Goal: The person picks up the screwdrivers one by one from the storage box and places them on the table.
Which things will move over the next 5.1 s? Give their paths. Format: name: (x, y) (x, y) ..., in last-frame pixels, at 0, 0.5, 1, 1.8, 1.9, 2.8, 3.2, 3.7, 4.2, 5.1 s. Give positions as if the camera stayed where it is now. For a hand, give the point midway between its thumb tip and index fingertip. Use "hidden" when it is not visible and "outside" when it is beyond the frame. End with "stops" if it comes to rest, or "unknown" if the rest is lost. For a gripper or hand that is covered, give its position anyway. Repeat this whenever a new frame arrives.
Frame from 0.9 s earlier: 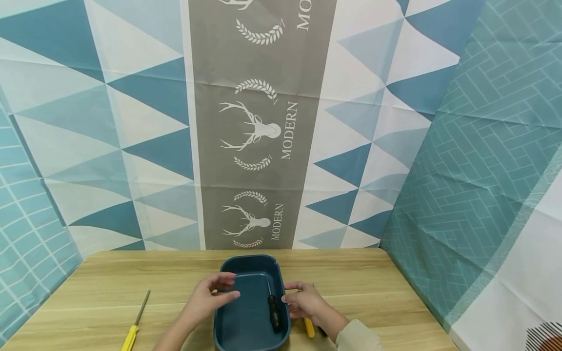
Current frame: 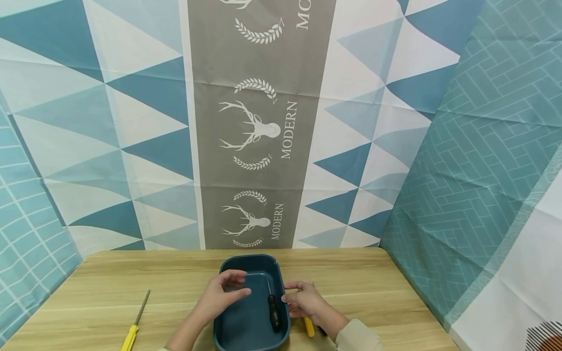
left hand: (242, 284) (248, 285) (253, 286) (259, 290) (259, 291) (262, 294) (264, 299) (266, 303) (268, 306) (267, 310)

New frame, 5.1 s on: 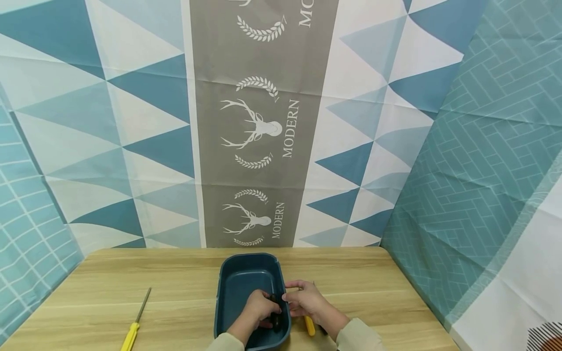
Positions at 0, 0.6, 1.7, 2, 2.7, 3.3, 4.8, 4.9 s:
black-handled screwdriver: (274, 307) (275, 305) (271, 300) (270, 298) (271, 297) (269, 295) (251, 292) (249, 292)
left hand: (268, 308) (271, 311) (268, 306) (266, 304) (268, 302) (267, 301) (248, 298) (247, 298)

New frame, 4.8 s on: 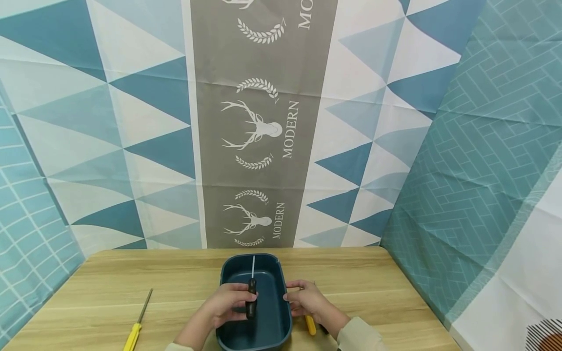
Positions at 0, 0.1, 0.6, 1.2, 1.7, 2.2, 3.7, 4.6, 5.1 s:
black-handled screwdriver: (252, 292) (250, 292) (244, 290) (235, 290) (229, 290) (219, 290) (195, 296) (186, 299) (181, 300)
left hand: (250, 298) (248, 297) (240, 295) (231, 295) (223, 295) (217, 294) (189, 300) (179, 303) (173, 305)

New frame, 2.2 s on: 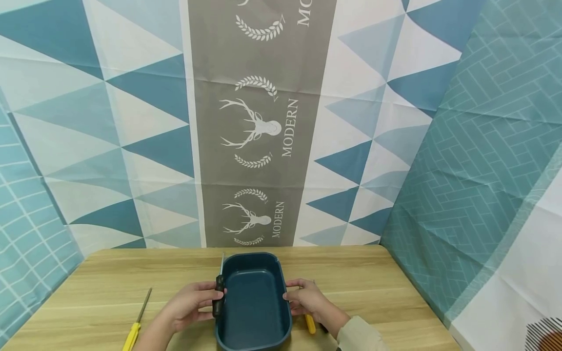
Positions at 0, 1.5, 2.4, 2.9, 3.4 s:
black-handled screwdriver: (219, 290) (194, 295) (185, 299) (180, 299) (173, 300)
left hand: (216, 294) (188, 300) (178, 303) (172, 305) (164, 305)

